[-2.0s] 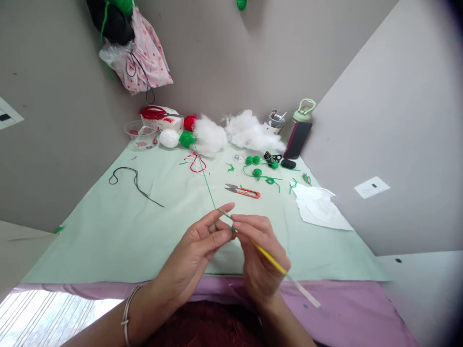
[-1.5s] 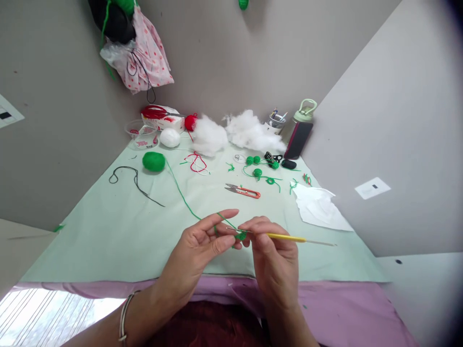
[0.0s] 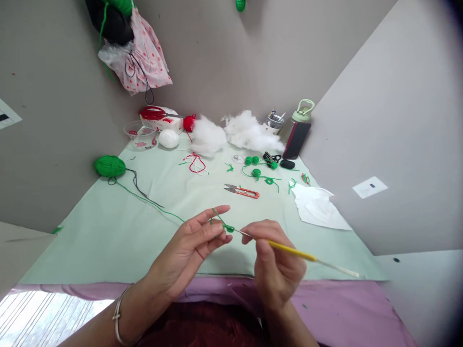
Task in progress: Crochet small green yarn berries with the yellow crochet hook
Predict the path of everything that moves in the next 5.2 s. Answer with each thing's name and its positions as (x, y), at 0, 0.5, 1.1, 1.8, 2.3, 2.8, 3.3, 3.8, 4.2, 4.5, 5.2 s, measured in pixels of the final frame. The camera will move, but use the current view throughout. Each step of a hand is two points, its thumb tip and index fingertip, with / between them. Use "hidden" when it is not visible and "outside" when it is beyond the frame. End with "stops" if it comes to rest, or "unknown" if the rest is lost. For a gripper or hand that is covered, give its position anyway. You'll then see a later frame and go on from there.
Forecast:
yellow crochet hook: (289, 250) (245, 276) (276, 235) (258, 261) (273, 218) (287, 238) (287, 249) (244, 276) (282, 231) (280, 238) (251, 266)
left hand: (227, 224)/(230, 208) (234, 225)/(232, 207) (234, 228)/(233, 210) (234, 227)/(228, 198) (232, 227)/(234, 208) (228, 227)/(230, 209) (228, 225)/(231, 207) (233, 225)/(232, 207) (228, 222)/(227, 203) (233, 229)/(225, 197) (235, 233)/(210, 189)
right hand: (252, 237)/(241, 232) (234, 241)/(222, 233) (249, 227)/(240, 227) (238, 230)/(229, 225) (260, 217)/(249, 222) (256, 233)/(242, 233) (250, 236)/(240, 231) (234, 241)/(224, 232) (258, 226)/(249, 227) (252, 229)/(243, 228) (237, 236)/(228, 228)

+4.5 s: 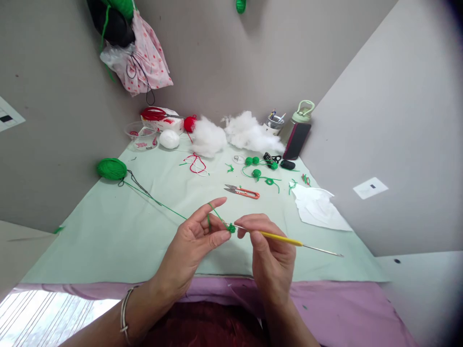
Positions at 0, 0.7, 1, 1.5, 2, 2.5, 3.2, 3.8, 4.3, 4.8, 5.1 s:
yellow crochet hook: (280, 238) (251, 266) (278, 233) (292, 241) (283, 229) (267, 283) (277, 249) (287, 236) (262, 269) (261, 273) (277, 226)
left hand: (233, 229)/(225, 197) (235, 233)/(210, 189) (231, 230)/(220, 195) (228, 227)/(218, 194) (230, 227)/(223, 199) (232, 231)/(222, 197) (232, 227)/(231, 205) (232, 226)/(234, 211) (235, 228)/(236, 210) (237, 230)/(230, 202) (235, 228)/(233, 206)
right hand: (252, 229)/(243, 228) (237, 236)/(228, 228) (253, 228)/(246, 228) (260, 232)/(247, 231) (262, 227)/(250, 230) (240, 246)/(226, 240) (242, 236)/(232, 232) (261, 229)/(251, 230) (239, 240)/(230, 232) (239, 238)/(231, 231) (259, 222)/(249, 224)

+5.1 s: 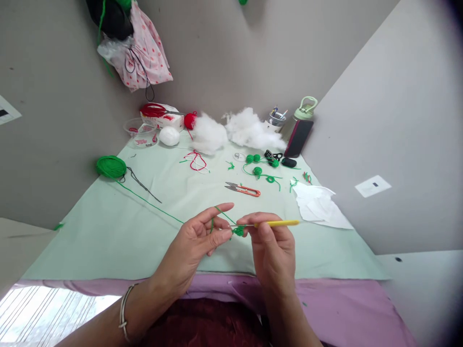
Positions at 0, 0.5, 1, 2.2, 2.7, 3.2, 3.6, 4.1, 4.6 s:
yellow crochet hook: (279, 224) (289, 236) (289, 249) (281, 233) (282, 226) (275, 239) (273, 249) (290, 233) (295, 241)
small green crochet piece: (239, 230) (234, 233) (231, 225) (234, 230) (229, 228) (241, 231) (237, 231) (233, 232) (232, 232)
right hand: (260, 220)/(250, 221) (261, 230)/(246, 229) (256, 237)/(245, 231) (253, 228)/(242, 227) (262, 224)/(251, 225) (248, 228)/(239, 226) (244, 231)/(235, 227) (266, 225)/(257, 223) (267, 233)/(256, 232)

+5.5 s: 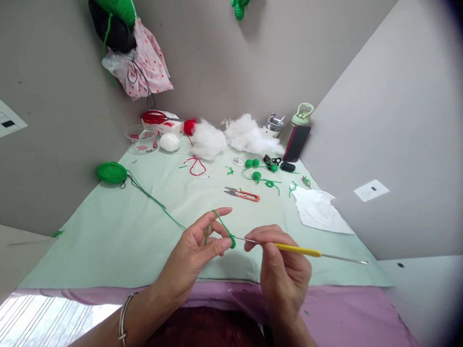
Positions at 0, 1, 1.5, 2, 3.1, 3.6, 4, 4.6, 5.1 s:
yellow crochet hook: (295, 249) (283, 249) (285, 243) (269, 274) (283, 235) (280, 240) (278, 233) (285, 242) (277, 269)
left hand: (233, 235)/(232, 211) (237, 243)/(226, 203) (230, 236)/(231, 211) (237, 237)/(231, 209) (232, 232)/(230, 213) (237, 237)/(230, 212) (232, 232)/(228, 211) (229, 234)/(226, 210) (226, 233)/(225, 213)
right hand: (266, 241)/(254, 241) (252, 244)/(240, 244) (261, 236)/(251, 236) (242, 244)/(235, 239) (267, 232)/(254, 235) (261, 236)/(249, 238) (265, 230)/(253, 234) (263, 235)/(250, 237) (244, 247)/(232, 245)

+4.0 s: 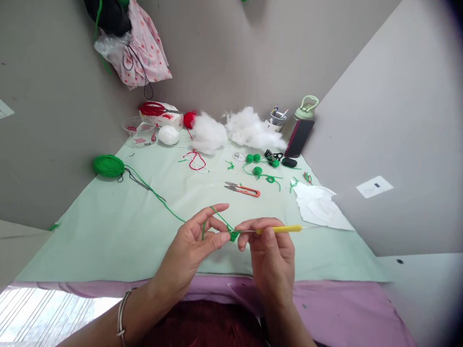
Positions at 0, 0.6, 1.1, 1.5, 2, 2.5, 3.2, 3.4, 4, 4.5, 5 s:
yellow crochet hook: (281, 229) (289, 238) (280, 266) (289, 248) (286, 260) (283, 254) (278, 247) (273, 253) (283, 238) (286, 246) (284, 234)
small green crochet piece: (234, 235) (233, 236) (228, 232) (230, 232) (230, 232) (233, 235) (233, 234) (233, 236) (227, 234) (227, 228) (229, 237)
left hand: (232, 228)/(229, 205) (229, 229)/(227, 205) (226, 228)/(226, 208) (227, 224)/(225, 204) (232, 230)/(230, 207) (236, 231)/(234, 208) (236, 232)/(236, 213) (235, 228)/(233, 208) (230, 224)/(231, 210) (231, 224)/(234, 210) (232, 227)/(237, 210)
right hand: (267, 226)/(255, 229) (265, 231)/(251, 232) (245, 243)/(233, 240) (260, 237)/(246, 236) (256, 243)/(241, 240) unknown

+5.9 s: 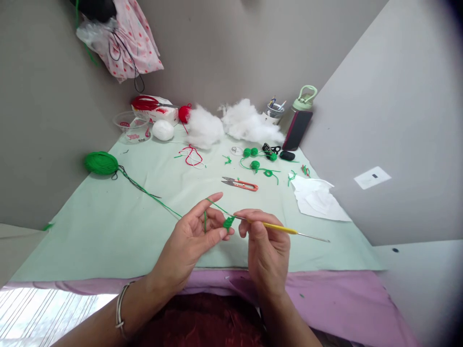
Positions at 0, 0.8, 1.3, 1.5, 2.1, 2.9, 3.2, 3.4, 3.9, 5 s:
yellow crochet hook: (278, 227) (284, 241) (275, 243) (274, 222) (285, 247) (274, 243) (256, 267) (284, 232) (289, 233) (244, 278)
left hand: (231, 225)/(224, 193) (229, 219)/(233, 203) (238, 232)/(233, 201) (236, 230)/(232, 201) (229, 224)/(227, 200) (237, 231)/(236, 206) (233, 222)/(234, 205) (228, 220)/(232, 206) (230, 221)/(235, 209) (231, 226)/(228, 200)
right hand: (253, 219)/(243, 219) (251, 228)/(241, 224) (246, 227)/(239, 222) (257, 217)/(250, 218) (251, 235)/(239, 233) (247, 229)/(235, 229) (239, 236)/(229, 229) (259, 224)/(249, 222) (259, 224)/(248, 222) (233, 244)/(222, 237)

